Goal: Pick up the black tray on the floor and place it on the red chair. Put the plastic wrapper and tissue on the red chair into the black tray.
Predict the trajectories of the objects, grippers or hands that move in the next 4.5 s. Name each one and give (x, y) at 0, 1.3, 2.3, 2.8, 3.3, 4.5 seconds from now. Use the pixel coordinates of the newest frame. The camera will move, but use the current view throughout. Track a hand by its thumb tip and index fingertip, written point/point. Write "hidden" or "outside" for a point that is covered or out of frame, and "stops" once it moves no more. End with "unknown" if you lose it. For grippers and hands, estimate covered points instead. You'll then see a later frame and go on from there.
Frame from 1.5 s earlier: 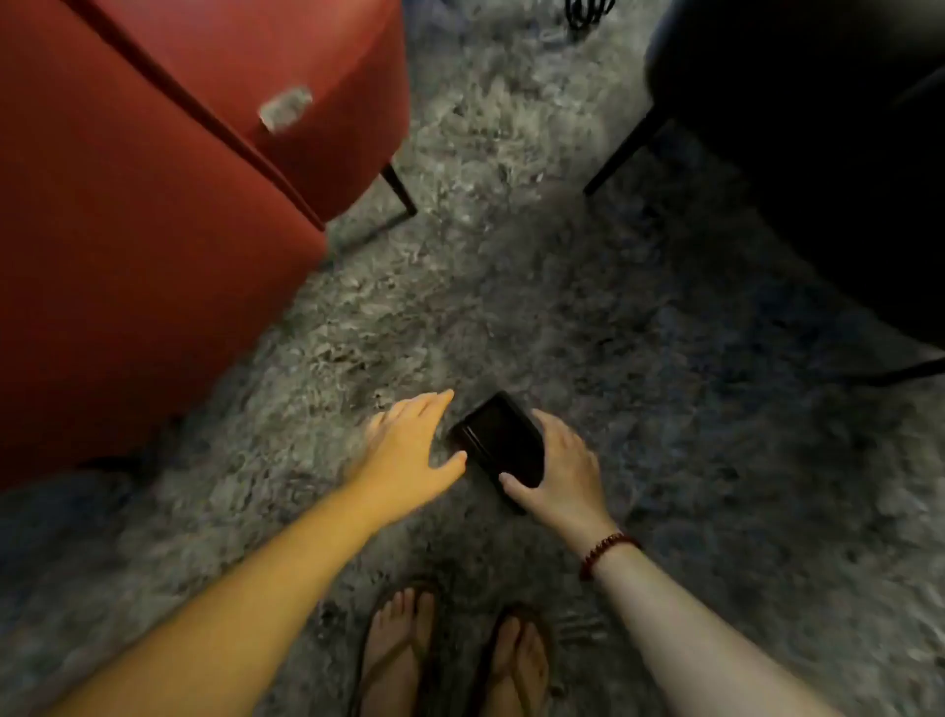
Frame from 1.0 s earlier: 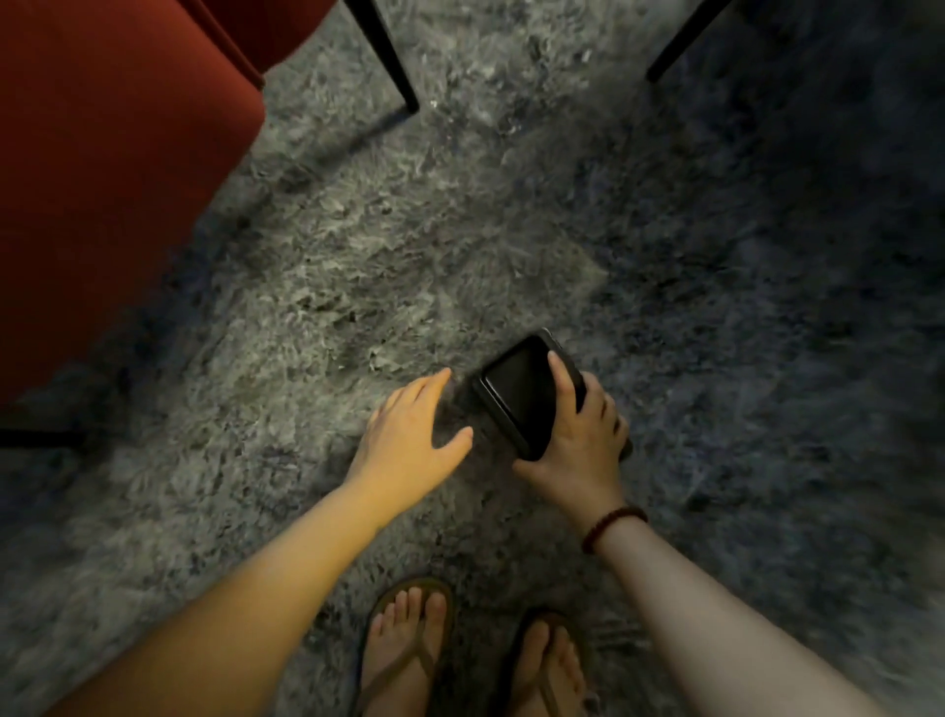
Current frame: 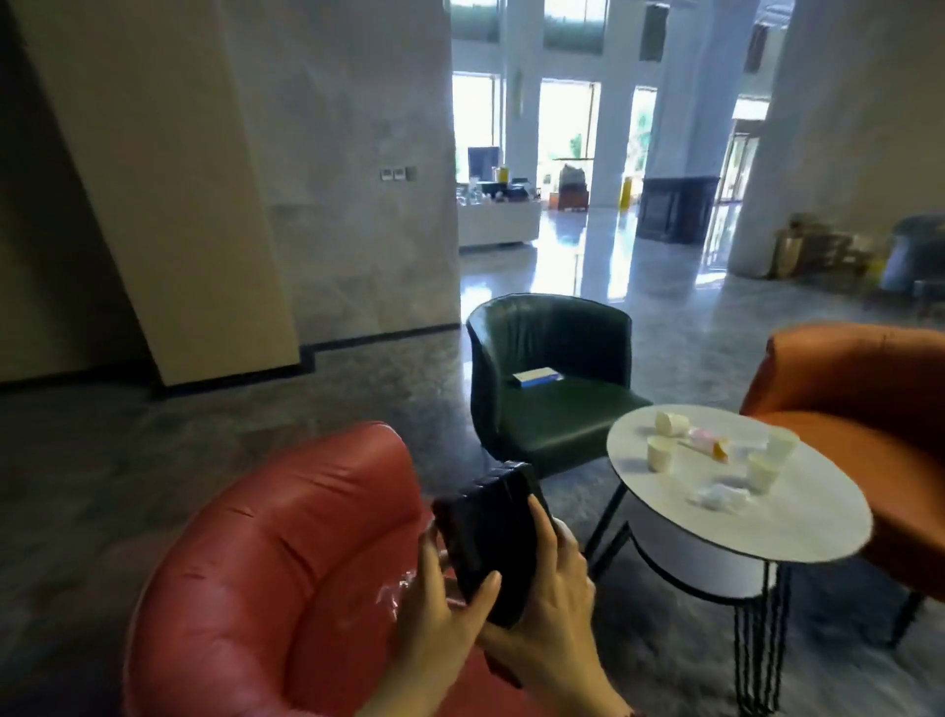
black plastic tray: (495, 547) (339, 616) (345, 571) (338, 572) stops
clear plastic wrapper: (399, 594) (404, 588) (367, 542) (358, 544) (360, 556) (358, 562)
small crumpled white tissue: hidden (416, 650) (371, 621) (349, 620) (342, 644) (336, 635)
left hand: (497, 583)/(453, 512) (331, 610)/(300, 605) (338, 565)/(322, 548) (338, 560)/(323, 554) (334, 563)/(317, 555) (332, 555)/(321, 555)
right hand: (457, 611)/(534, 498) (401, 632)/(391, 566) (347, 574)/(355, 561) (355, 575)/(331, 556) (360, 504)/(377, 490) (361, 512)/(383, 482)

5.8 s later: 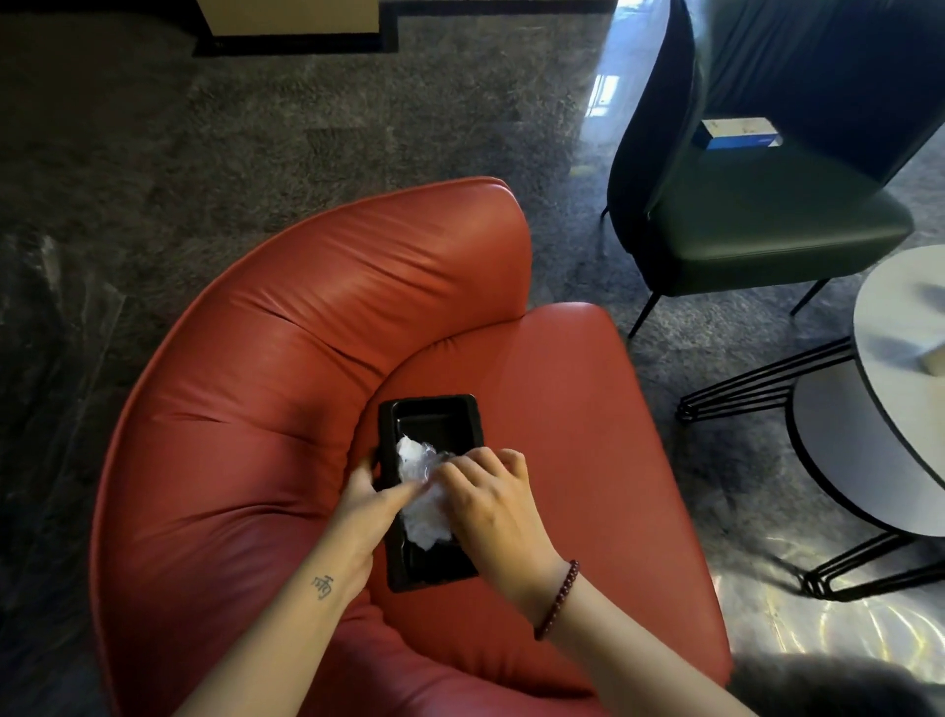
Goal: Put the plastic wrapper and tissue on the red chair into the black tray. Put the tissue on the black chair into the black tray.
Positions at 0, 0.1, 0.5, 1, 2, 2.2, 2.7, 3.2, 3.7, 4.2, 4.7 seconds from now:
black plastic tray: (433, 491) (445, 496) (493, 459) (785, 466) outside outside outside outside outside outside outside
clear plastic wrapper: (436, 476) (441, 475) (501, 442) (803, 475) outside outside outside outside hidden hidden hidden
small crumpled white tissue: (421, 495) (430, 498) (475, 456) (758, 454) outside outside outside outside outside hidden hidden
left hand: (429, 480)/(417, 447) (439, 481)/(428, 450) (486, 454)/(468, 400) (801, 456)/(767, 385) outside outside outside outside outside outside outside
right hand: (451, 504)/(438, 481) (460, 507)/(450, 504) (499, 469)/(494, 445) (928, 506)/(934, 459) unknown

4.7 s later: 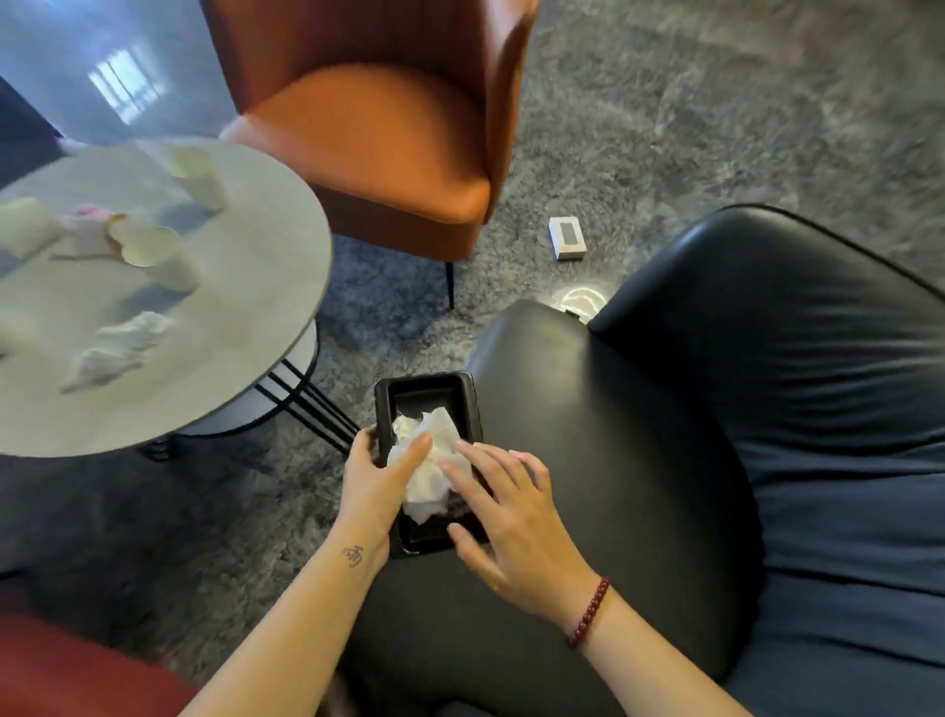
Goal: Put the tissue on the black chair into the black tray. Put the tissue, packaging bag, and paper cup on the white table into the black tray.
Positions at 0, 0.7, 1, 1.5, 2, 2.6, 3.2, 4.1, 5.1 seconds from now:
black plastic tray: (430, 461) outside outside outside outside outside outside outside outside
flat white tissue: (428, 458) outside outside outside outside outside outside outside hidden
long crumpled white tissue: (118, 349) (118, 349) (118, 349) (94, 376) outside outside outside outside outside
pink and white packaging bag: (92, 232) (92, 232) (92, 232) (92, 232) (92, 232) (92, 232) (76, 228) (81, 210) outside
left hand: (426, 436)/(406, 423) outside outside outside outside outside outside outside outside
right hand: (447, 522)/(441, 460) outside outside (103, 368)/(88, 359) outside outside (72, 236)/(73, 208) (49, 200)/(83, 176) outside

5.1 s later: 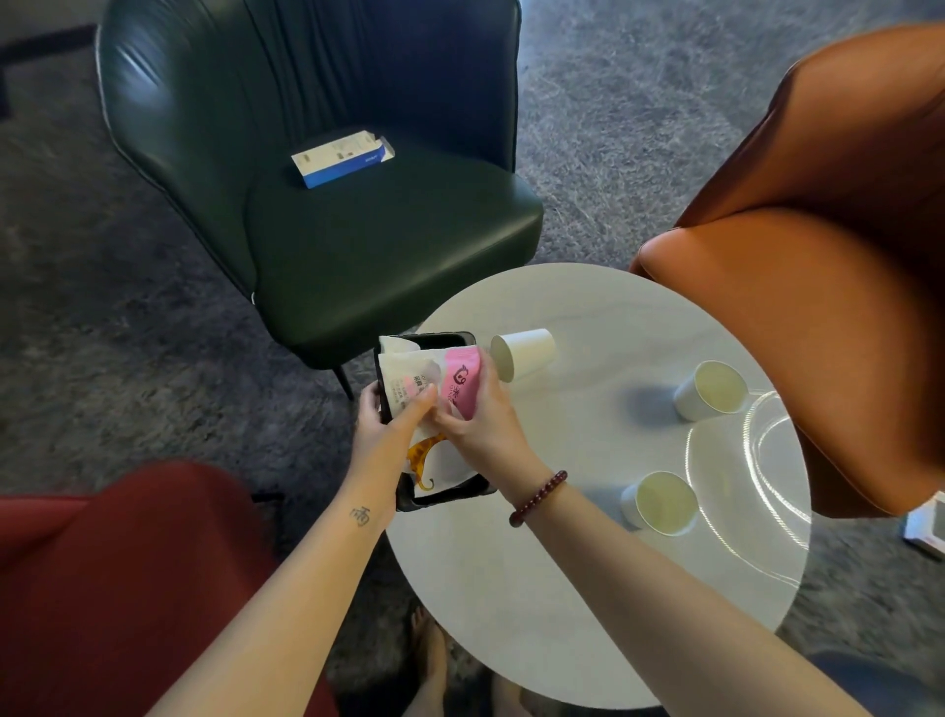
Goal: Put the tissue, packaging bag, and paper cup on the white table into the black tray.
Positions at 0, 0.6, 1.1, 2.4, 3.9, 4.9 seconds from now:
black plastic tray: (434, 421) (383, 417) (385, 470) (445, 455) (565, 448) (555, 411)
long crumpled white tissue: (396, 347) (334, 355) (345, 415) (416, 394) (555, 378) (531, 345)
pink and white packaging bag: (437, 407) (382, 412) (387, 466) (447, 449) (571, 442) (561, 405)
white paper cup: (521, 353) (516, 375) (559, 366) (541, 428) (697, 453) (666, 364)
white paper cup: (472, 445) (472, 445) (472, 445) (544, 432) (720, 459) (686, 362)
white paper cup: (660, 504) (660, 504) (660, 504) (660, 504) (708, 462) (676, 367)
white paper cup: (710, 390) (710, 390) (710, 390) (710, 390) (710, 390) (667, 373)
left hand: (430, 388)/(400, 371) (371, 385)/(348, 378) (377, 443)/(360, 439) (444, 426)/(423, 416) (581, 420)/(544, 404) (561, 379)/(532, 375)
right hand: (418, 399)/(465, 344) (506, 383)/(502, 327) (554, 395)/(513, 345) (519, 446)/(552, 394) (673, 470)/(738, 423) (648, 379)/(695, 330)

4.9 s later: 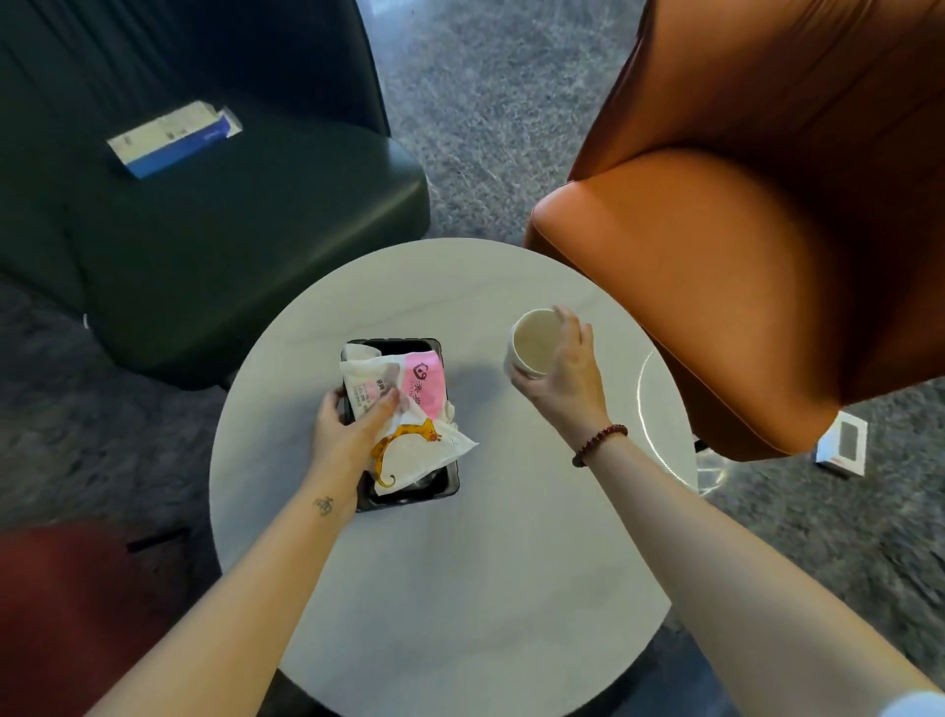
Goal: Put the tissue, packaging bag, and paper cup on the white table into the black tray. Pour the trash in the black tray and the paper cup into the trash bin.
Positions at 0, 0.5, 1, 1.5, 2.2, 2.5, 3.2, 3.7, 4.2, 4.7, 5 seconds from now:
black plastic tray: (399, 424) outside hidden hidden hidden hidden hidden hidden hidden hidden hidden
long crumpled white tissue: (359, 352) outside hidden hidden hidden hidden hidden hidden hidden hidden hidden
pink and white packaging bag: (403, 417) outside hidden hidden hidden hidden hidden hidden hidden hidden hidden
white paper cup: (537, 343) (58, 259) hidden hidden hidden hidden hidden hidden hidden hidden hidden
white paper cup: (536, 347) (61, 272) hidden hidden hidden hidden hidden hidden hidden hidden hidden
white paper cup: (533, 352) (122, 272) hidden hidden hidden hidden hidden hidden hidden hidden hidden
white paper cup: (530, 358) (83, 288) hidden hidden hidden hidden hidden hidden hidden hidden hidden
left hand: (396, 388)/(372, 384) outside unknown
right hand: (506, 369)/(551, 305) (38, 345)/(25, 169) unknown

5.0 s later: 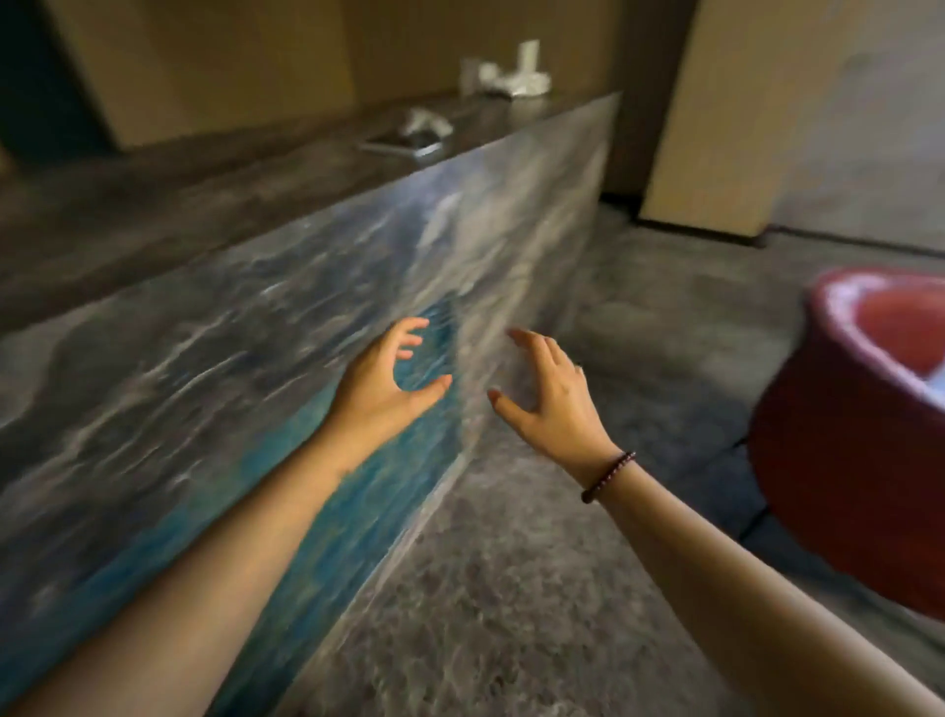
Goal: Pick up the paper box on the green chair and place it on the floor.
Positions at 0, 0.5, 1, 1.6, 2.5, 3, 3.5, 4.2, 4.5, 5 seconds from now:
left hand: (448, 384)/(428, 329) outside outside outside outside outside outside outside outside outside
right hand: (488, 390)/(508, 329) outside outside outside outside outside outside outside outside outside

